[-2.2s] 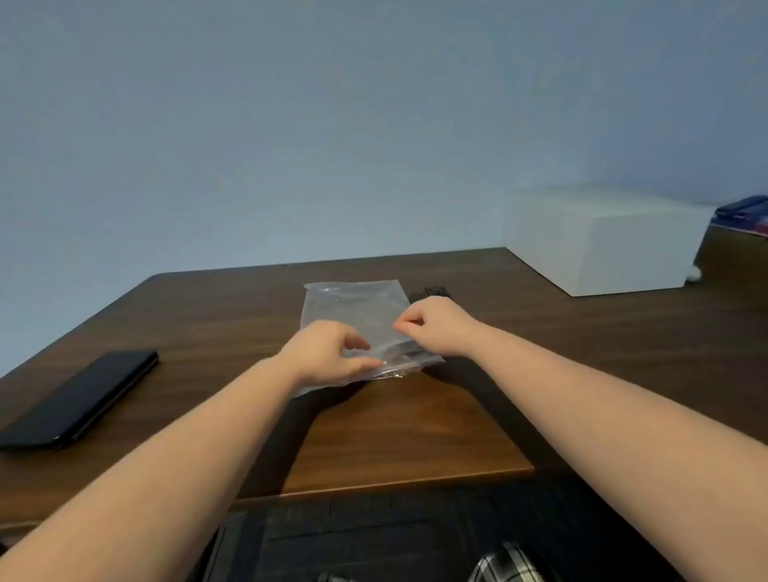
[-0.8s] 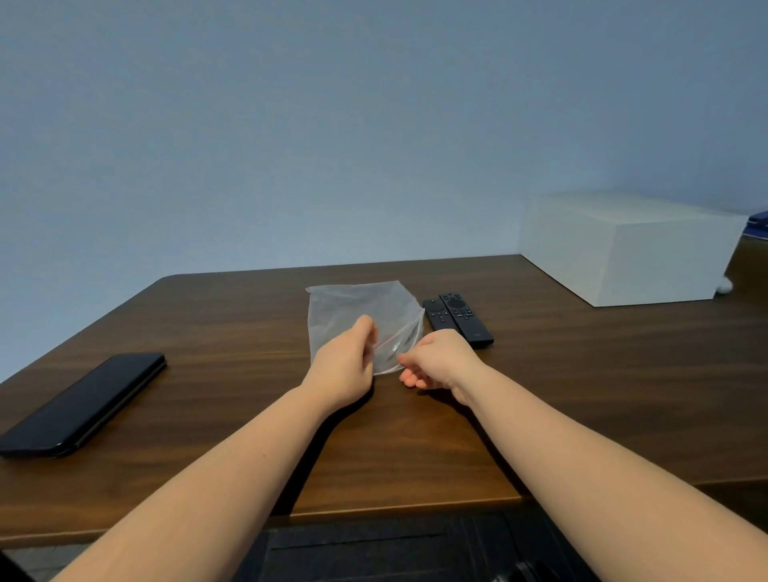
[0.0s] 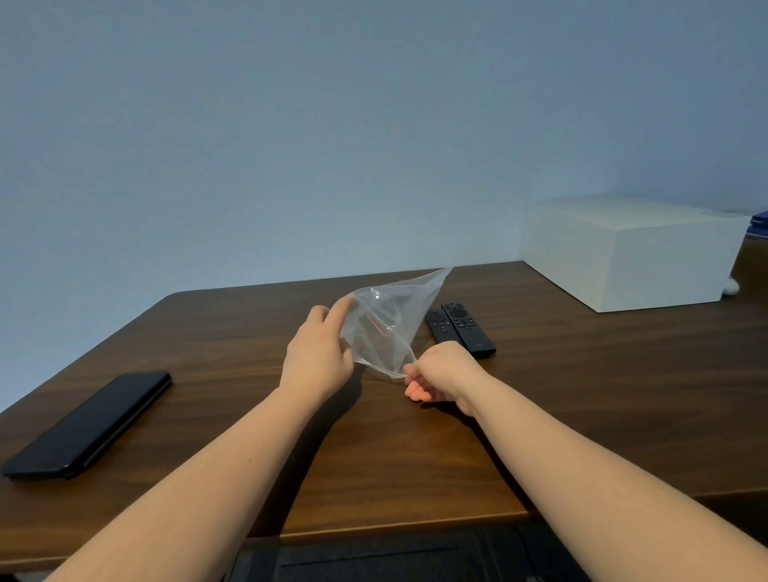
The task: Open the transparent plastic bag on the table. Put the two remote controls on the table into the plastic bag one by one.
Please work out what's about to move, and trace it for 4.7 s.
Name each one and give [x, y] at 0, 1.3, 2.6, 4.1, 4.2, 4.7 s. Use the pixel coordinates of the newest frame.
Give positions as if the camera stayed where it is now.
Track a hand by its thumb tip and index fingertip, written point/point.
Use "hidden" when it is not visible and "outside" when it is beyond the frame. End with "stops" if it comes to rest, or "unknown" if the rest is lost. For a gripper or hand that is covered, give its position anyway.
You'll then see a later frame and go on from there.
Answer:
transparent plastic zip bag: [389, 320] [378, 330] [373, 322] [367, 317] [367, 318] [373, 320]
black remote control: [443, 329] [441, 331] [384, 348] [350, 318] stops
left hand: [343, 336]/[353, 295] [357, 351]/[358, 365] [359, 343]/[362, 342] stops
right hand: [409, 376]/[402, 382] [441, 345]/[452, 347] [388, 357]/[407, 354] [377, 351]/[367, 353] [391, 349]/[377, 347] [469, 337]/[483, 331]

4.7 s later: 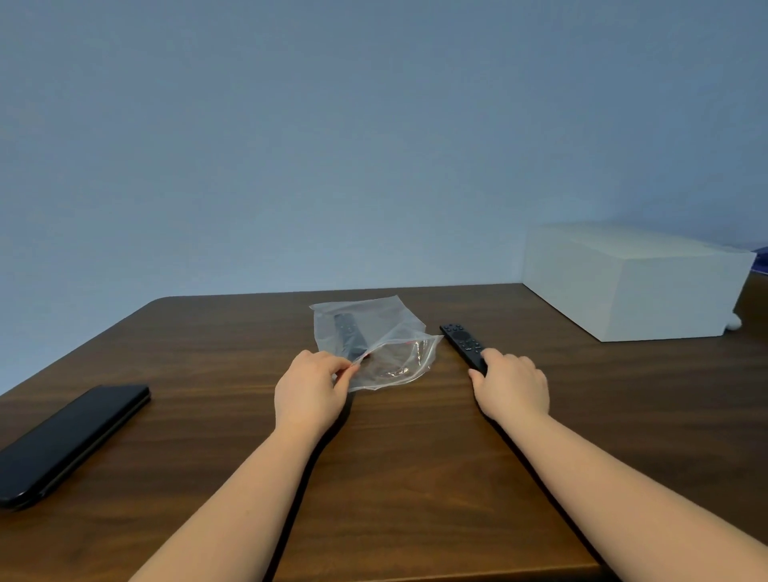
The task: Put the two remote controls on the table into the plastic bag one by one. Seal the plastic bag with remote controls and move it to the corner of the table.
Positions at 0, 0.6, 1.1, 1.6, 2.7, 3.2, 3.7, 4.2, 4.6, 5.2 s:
black remote control: [470, 352] [435, 346] [414, 372] [382, 366] [379, 334] stops
left hand: [355, 360]/[355, 360] [351, 359]/[347, 367] [354, 359]/[352, 368] [355, 360]/[352, 369] [367, 369]/[361, 370] [350, 369]/[360, 366] [349, 363]/[356, 366] [338, 375]/[348, 368] [342, 373]/[341, 373] [342, 373]/[349, 372]
right hand: [471, 363]/[485, 356] [464, 363]/[456, 343] [415, 380]/[423, 374] [406, 389]/[401, 389] [432, 342]/[429, 329] [435, 338]/[427, 330] [438, 332]/[440, 344] [418, 366]/[415, 333] [350, 363]/[349, 366] [354, 368]/[349, 365]

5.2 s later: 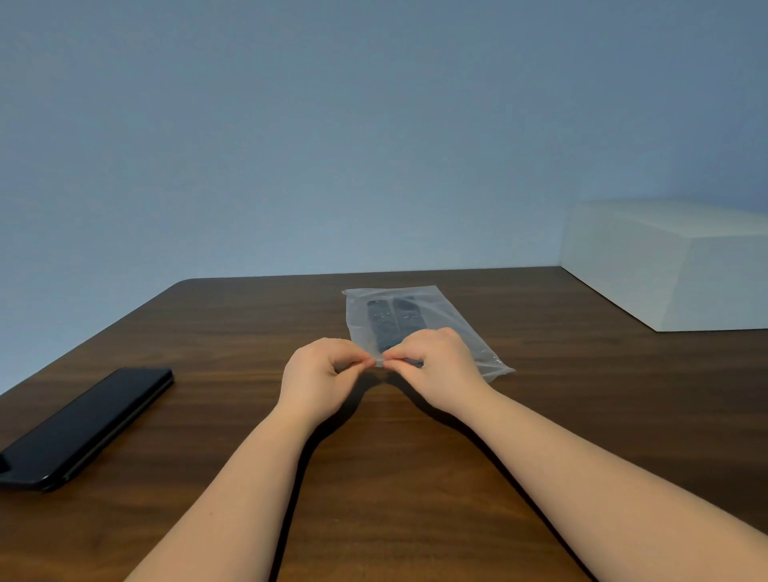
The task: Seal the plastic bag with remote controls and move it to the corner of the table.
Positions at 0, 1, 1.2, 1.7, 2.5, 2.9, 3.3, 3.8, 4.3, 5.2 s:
transparent plastic zip bag: [410, 326] [408, 325] [408, 326] [406, 327] [412, 332] [419, 338] [421, 338] [477, 317] [532, 297] [551, 305]
black remote control: [383, 324] [383, 324] [383, 324] [383, 324] [383, 324] [383, 324] [383, 324] [469, 296] [532, 277] [556, 282]
black remote control: [409, 320] [409, 320] [409, 320] [409, 320] [409, 320] [409, 320] [409, 320] [494, 294] [554, 276] [584, 281]
left hand: [370, 361]/[377, 359] [361, 355]/[368, 356] [363, 357]/[370, 356] [361, 359]/[367, 361] [366, 364]/[371, 368] [379, 356]/[373, 394] [395, 347]/[381, 331] [462, 323]/[447, 320] [522, 304]/[505, 311] [520, 315]/[506, 328]
right hand: [383, 356]/[377, 352] [378, 355]/[376, 352] [382, 353]/[375, 352] [393, 357]/[390, 361] [502, 356]/[499, 362] [528, 366]/[502, 357] [469, 332]/[479, 314] [529, 320]/[523, 303] [600, 304]/[589, 296] [633, 310]/[619, 311]

